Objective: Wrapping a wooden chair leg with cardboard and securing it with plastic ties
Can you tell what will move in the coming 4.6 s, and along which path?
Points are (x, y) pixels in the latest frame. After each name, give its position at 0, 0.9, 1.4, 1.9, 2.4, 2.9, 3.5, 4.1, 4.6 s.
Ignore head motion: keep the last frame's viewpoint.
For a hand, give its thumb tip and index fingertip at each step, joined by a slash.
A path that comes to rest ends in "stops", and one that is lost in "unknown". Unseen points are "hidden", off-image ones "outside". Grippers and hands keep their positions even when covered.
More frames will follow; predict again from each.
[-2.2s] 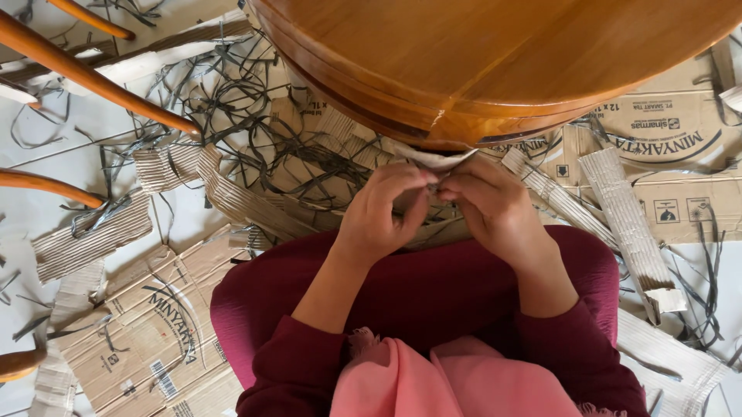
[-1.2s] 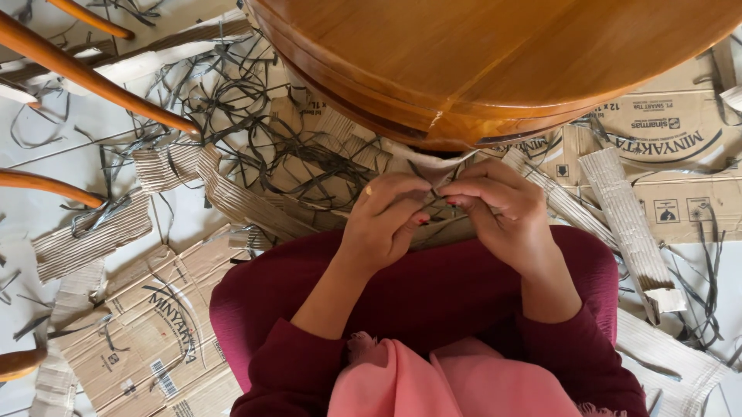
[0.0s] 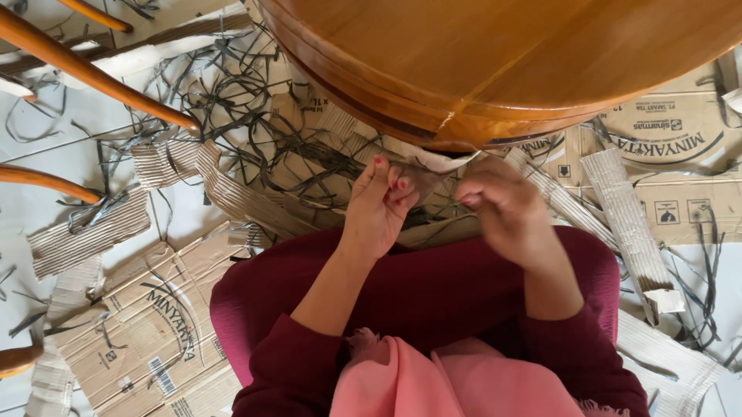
dark plastic tie: (429, 171) (427, 165) (425, 175) (444, 172) (435, 186) (433, 175) (436, 177) (417, 174) (424, 175)
left hand: (376, 155)/(387, 183) (399, 171)/(402, 161) (423, 166)/(421, 164) (442, 173)/(432, 163) (430, 174)/(437, 181) (426, 179)/(424, 190) (431, 173)/(420, 192) (423, 173)/(425, 167) (413, 176)/(393, 140)
right hand: (462, 191)/(456, 199) (468, 185)/(447, 190) (459, 185)/(445, 193) (455, 199)/(443, 206) (441, 194)/(427, 201) (453, 178)/(445, 181) (445, 172)/(437, 182) (434, 182)/(437, 189) (444, 175)/(432, 180)

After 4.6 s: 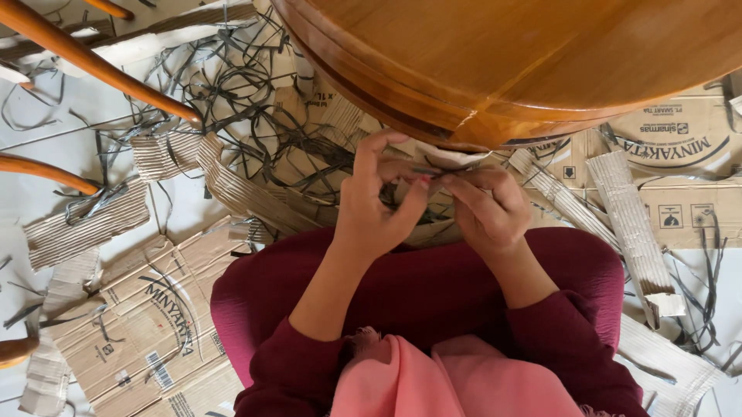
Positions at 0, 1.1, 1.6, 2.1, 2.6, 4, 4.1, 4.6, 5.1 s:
dark plastic tie: hidden hidden hidden hidden (377, 194) (401, 152) (403, 156) (399, 148) (396, 154)
left hand: (425, 175)/(407, 137) (436, 182)/(398, 139) (419, 172)/(394, 179) (369, 179)/(366, 167) (363, 195)/(373, 191) (396, 159)/(397, 137) (399, 155)/(397, 137) (398, 137)/(404, 134) (395, 151)/(393, 167)
right hand: (456, 174)/(444, 179) (444, 180)/(444, 181) (449, 179)/(459, 185) (446, 224)/(445, 210) (374, 229)/(382, 189) (495, 148)/(495, 160) (483, 155)/(481, 167) (446, 134)/(450, 149) (452, 150)/(463, 159)

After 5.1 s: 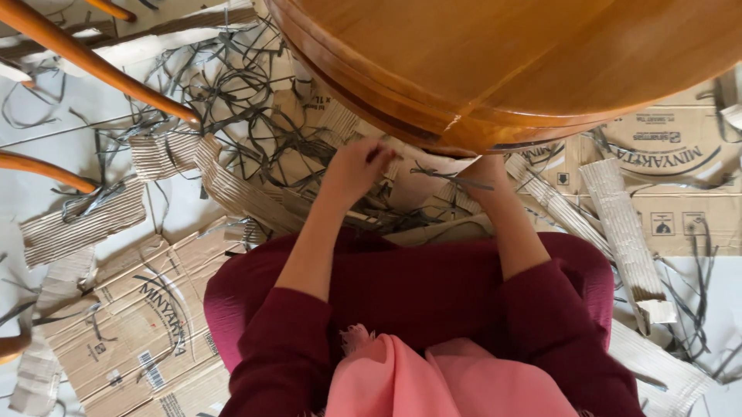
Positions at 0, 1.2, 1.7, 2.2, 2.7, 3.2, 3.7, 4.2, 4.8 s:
dark plastic tie: (392, 155) (419, 207) (413, 200) (413, 207) (428, 211) (422, 214) (438, 195) (438, 206) (440, 199)
left hand: (390, 152)/(388, 167) (419, 200)/(430, 206) (408, 198)/(408, 192) (415, 209)/(409, 204) (402, 216)/(416, 211) (395, 215)/(408, 219) (427, 207)/(436, 206) (434, 202)/(450, 195) (429, 202)/(444, 199)
right hand: (447, 152)/(458, 161) (423, 215)/(424, 206) (419, 207)/(414, 208) (417, 215)/(415, 211) (446, 205)/(441, 203) (448, 193)/(449, 185) (442, 188)/(443, 185) (443, 213)/(442, 207) (448, 194)/(447, 184)

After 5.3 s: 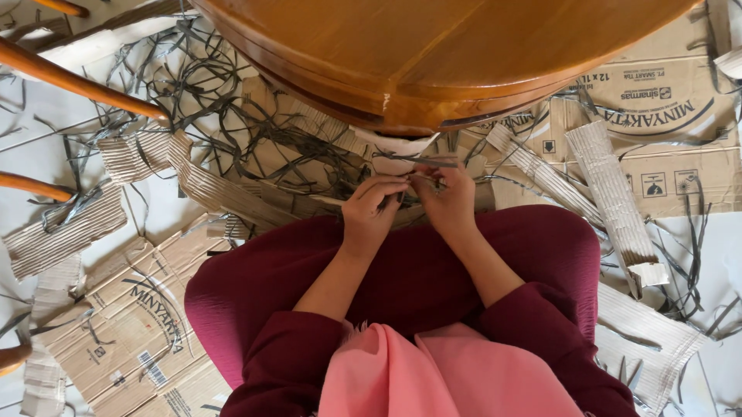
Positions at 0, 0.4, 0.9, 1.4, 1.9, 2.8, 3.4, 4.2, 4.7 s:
dark plastic tie: (409, 180) (409, 179) (406, 182) (407, 175) (405, 177) (398, 174) (393, 179) stops
left hand: (403, 186)/(410, 183) (401, 182)/(411, 182) (408, 185)/(409, 192) (399, 179)/(386, 204) (399, 179)/(387, 196) (385, 185)/(374, 192) (355, 199)/(358, 188) (360, 203)/(352, 186) (353, 227)/(355, 178)
right hand: (415, 173)/(422, 163) (415, 181)/(414, 176) (415, 186)/(411, 179) (403, 183)/(403, 179) (406, 187)/(405, 181) (417, 168)/(416, 168) (415, 193)/(423, 192) (431, 192)/(441, 192) (397, 206)/(403, 200)

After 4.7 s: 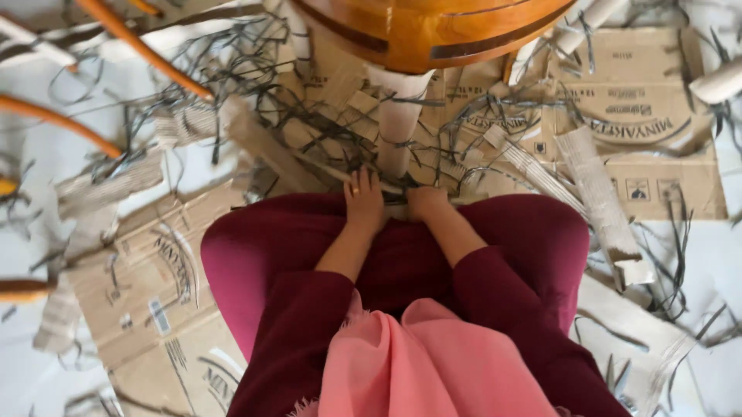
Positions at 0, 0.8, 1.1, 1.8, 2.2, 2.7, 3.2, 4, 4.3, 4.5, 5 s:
dark plastic tie: hidden hidden hidden (417, 186) (479, 165) (458, 153) (461, 156) (392, 174) (407, 191) (411, 198) (420, 193)
long corrugated cardboard strip: (271, 151) (271, 151) (271, 151) (271, 151) (271, 151) (271, 151) (268, 180) stops
folded brown cardboard piece: (399, 211) (406, 220) (406, 213) (418, 219) stops
left hand: (368, 216)/(373, 173) (406, 243)/(399, 240) (395, 256)/(397, 257) (389, 181)/(396, 179) (391, 214)/(385, 195) (394, 221)/(383, 201) (398, 214)/(372, 196) (390, 184)/(388, 160) (380, 187)/(384, 191) (380, 203)/(380, 211) (409, 193)/(418, 189)
right hand: (408, 206)/(414, 203) (411, 233)/(413, 230) (413, 240)/(418, 240) (446, 184)/(444, 182) (476, 172)/(474, 172) (457, 152)/(456, 152) (460, 157)/(458, 156) (444, 166)/(441, 171) (430, 176)/(432, 171) (433, 186)/(432, 188) (424, 207)/(421, 204)

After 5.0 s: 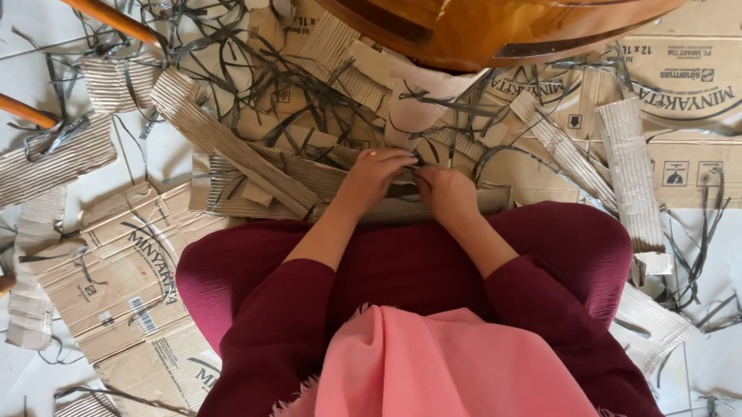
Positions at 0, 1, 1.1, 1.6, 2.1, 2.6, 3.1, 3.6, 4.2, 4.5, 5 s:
dark plastic tie: (415, 164) (394, 158) (392, 156) (400, 174) (396, 166) (388, 170) (387, 165) (402, 164) (393, 166) (389, 151) (392, 154)
left hand: (403, 166)/(413, 161) (390, 153)/(390, 148) (388, 148)/(384, 144) (395, 165)/(395, 170) (377, 161)/(375, 163) (372, 149)/(376, 148) (359, 139)/(363, 140) (393, 154)/(387, 151) (390, 157)/(392, 162) stops
right hand: (418, 180)/(415, 175) (408, 168)/(397, 168) (408, 165)/(393, 165) (406, 174)/(401, 166) (422, 163)/(412, 161) (402, 178)/(398, 175) (412, 180)/(406, 178) (412, 168)/(407, 169) (401, 173)/(394, 170) (405, 166)/(389, 160) (402, 164)/(396, 155)

